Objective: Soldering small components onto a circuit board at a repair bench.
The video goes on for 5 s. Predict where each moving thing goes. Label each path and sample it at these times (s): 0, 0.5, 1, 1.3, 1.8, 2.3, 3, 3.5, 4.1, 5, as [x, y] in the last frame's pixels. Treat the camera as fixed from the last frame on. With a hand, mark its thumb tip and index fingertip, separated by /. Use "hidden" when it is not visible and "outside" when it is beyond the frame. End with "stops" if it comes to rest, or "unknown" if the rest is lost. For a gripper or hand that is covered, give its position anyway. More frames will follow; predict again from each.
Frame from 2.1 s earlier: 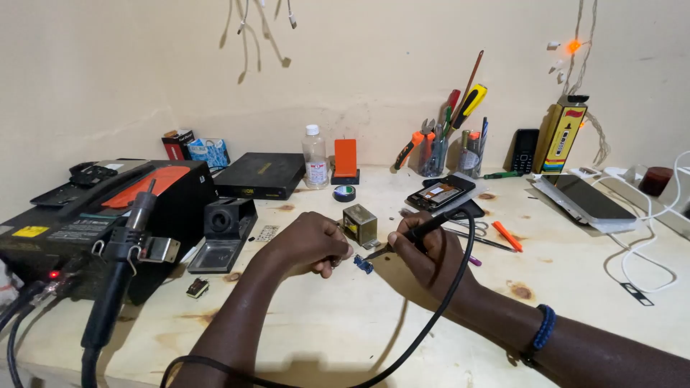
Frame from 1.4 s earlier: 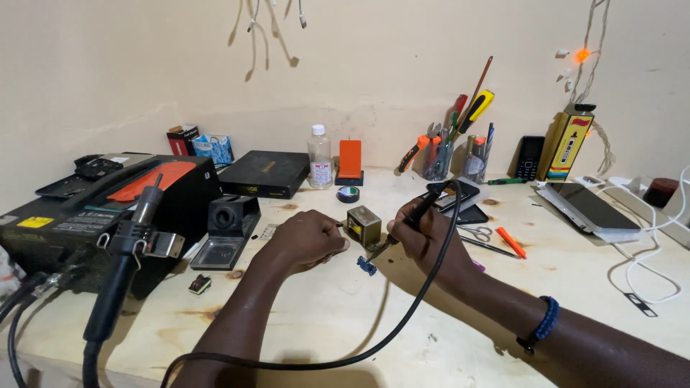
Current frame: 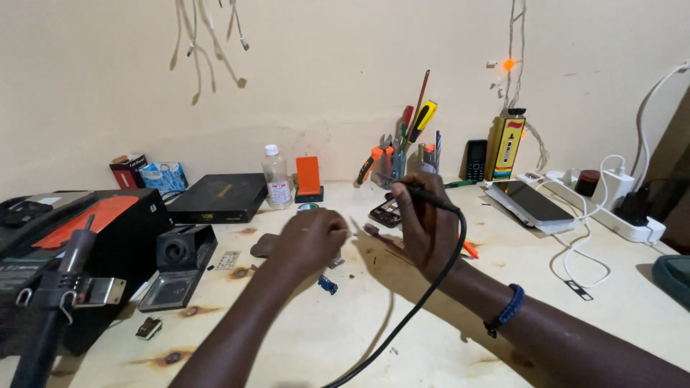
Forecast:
black corded soldering iron: [418, 194] [441, 174] [452, 162] [388, 218] [371, 249] [371, 252] [371, 252] [368, 246] stops
black-handled metal tweezers: hidden hidden [365, 164] [285, 207] [285, 242] [292, 247] stops
left hand: [349, 232]/[348, 236] [444, 238]/[437, 229] [378, 201]/[381, 186] [294, 208]/[295, 198] [290, 236]/[297, 239] [302, 245]/[307, 246] [303, 240]/[305, 256] [305, 247]/[309, 248] stops
right hand: [393, 186]/[398, 181] [425, 165]/[430, 161] [433, 150]/[441, 148] [364, 212]/[371, 219] [349, 248]/[354, 249] [349, 254]/[355, 256] [350, 255]/[355, 263] [345, 245]/[350, 251] [341, 248]/[346, 251] [341, 249]/[347, 254]

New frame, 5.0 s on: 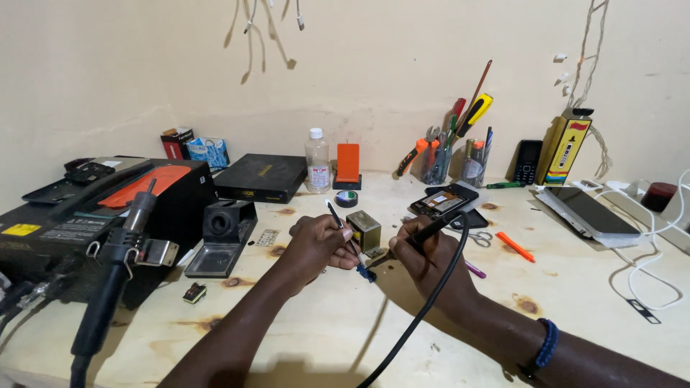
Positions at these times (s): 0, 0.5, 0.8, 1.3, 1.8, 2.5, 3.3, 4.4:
left hand: [349, 232]/[352, 233] [349, 231]/[352, 233] [350, 233]/[353, 233] [350, 232]/[354, 233] [350, 232]/[354, 233] [350, 231]/[354, 233] [343, 218]/[345, 221] [355, 259]/[332, 258]

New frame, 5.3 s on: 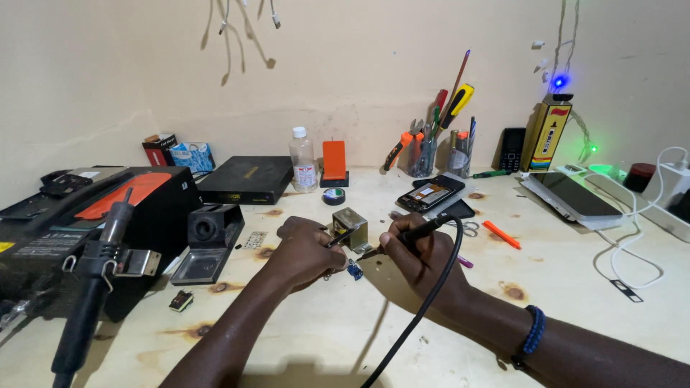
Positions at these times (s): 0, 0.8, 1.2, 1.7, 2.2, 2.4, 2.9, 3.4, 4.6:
black-handled metal tweezers: [336, 240] [339, 241] [338, 241] [335, 237] [315, 238] [314, 231] [333, 243] [336, 247] [350, 241]
small blue circuit board: [355, 271] [356, 272] [356, 272] [356, 270] [356, 269] [356, 269] [356, 269] [355, 264] [372, 244]
left hand: [344, 261]/[338, 264] [348, 265]/[344, 262] [346, 266]/[344, 262] [346, 265]/[344, 262] [318, 255]/[318, 254] [320, 244]/[323, 246] [344, 251]/[347, 242] [355, 267]/[352, 250] [372, 259]/[377, 232]
right hand: [383, 234]/[386, 239] [383, 235]/[387, 242] [384, 234]/[387, 241] [383, 236]/[388, 242] [384, 235]/[388, 242] [383, 237]/[387, 243] [382, 236]/[387, 241] [386, 233]/[389, 234] [385, 237]/[384, 210]

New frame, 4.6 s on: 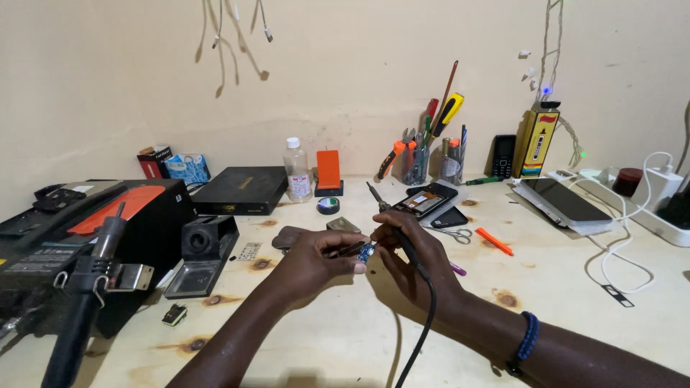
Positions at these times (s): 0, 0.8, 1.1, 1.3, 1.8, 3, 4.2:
black corded soldering iron: [398, 234] [399, 234] [399, 235] [399, 235] [395, 237] [399, 245] [365, 274]
black-handled metal tweezers: [344, 250] [345, 249] [345, 250] [348, 251] [350, 250] [319, 241] [300, 251]
small blue circuit board: [365, 253] [365, 254] [365, 254] [364, 253] [364, 252] [331, 278] [331, 278]
left hand: [366, 268]/[370, 241] [368, 273]/[371, 243] [367, 272]/[370, 244] [365, 267]/[369, 243] [361, 263]/[366, 253] [319, 256]/[326, 243] [301, 266]/[297, 267]
right hand: [377, 246]/[376, 219] [377, 247]/[376, 221] [376, 249]/[374, 222] [377, 248]/[374, 222] [375, 252]/[371, 225] [375, 241]/[369, 223] [353, 282]/[341, 256]

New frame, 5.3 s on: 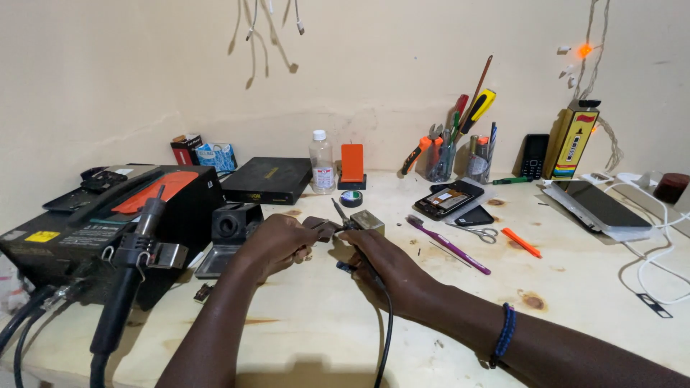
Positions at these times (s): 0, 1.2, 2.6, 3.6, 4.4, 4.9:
black corded soldering iron: [357, 233] [415, 241] [414, 242] [408, 243] stops
black-handled metal tweezers: [320, 228] [340, 255] stops
left hand: [314, 239]/[306, 252] [342, 271]/[334, 272] [345, 274]/[334, 274] [341, 275]/[330, 276] [342, 273]/[331, 275] [339, 268]/[339, 236]
right hand: [356, 271]/[342, 235] [402, 241]/[401, 226] [404, 237]/[397, 244] [394, 239]/[393, 260] [394, 238]/[391, 258] [393, 239]/[387, 250]

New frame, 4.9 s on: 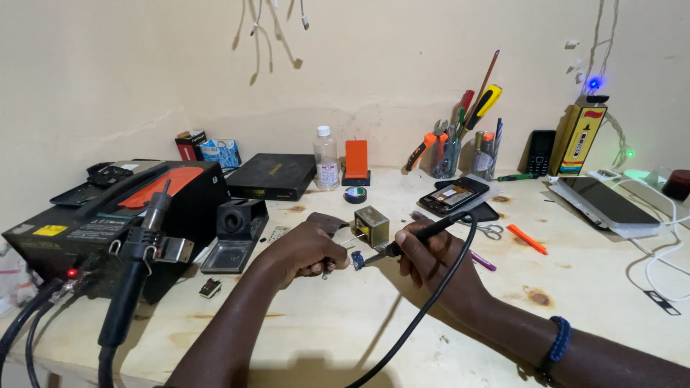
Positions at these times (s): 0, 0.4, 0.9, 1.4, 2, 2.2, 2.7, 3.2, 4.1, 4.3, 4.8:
left hand: [344, 264]/[344, 232] [345, 266]/[346, 255] [345, 266]/[344, 246] [346, 265]/[337, 265] [345, 265]/[348, 240] [345, 264]/[340, 231] [346, 265]/[333, 246] [344, 265]/[345, 234] [345, 265]/[336, 266] [344, 267]/[343, 234] [344, 267]/[347, 247]
right hand: [400, 235]/[393, 246] [398, 235]/[395, 250] [399, 236]/[395, 249] [396, 237]/[393, 256] [395, 240]/[393, 254] [395, 240]/[391, 251] [394, 240]/[392, 251] [393, 242]/[389, 250] [394, 240]/[396, 267] [394, 241]/[391, 252] [393, 242]/[391, 252]

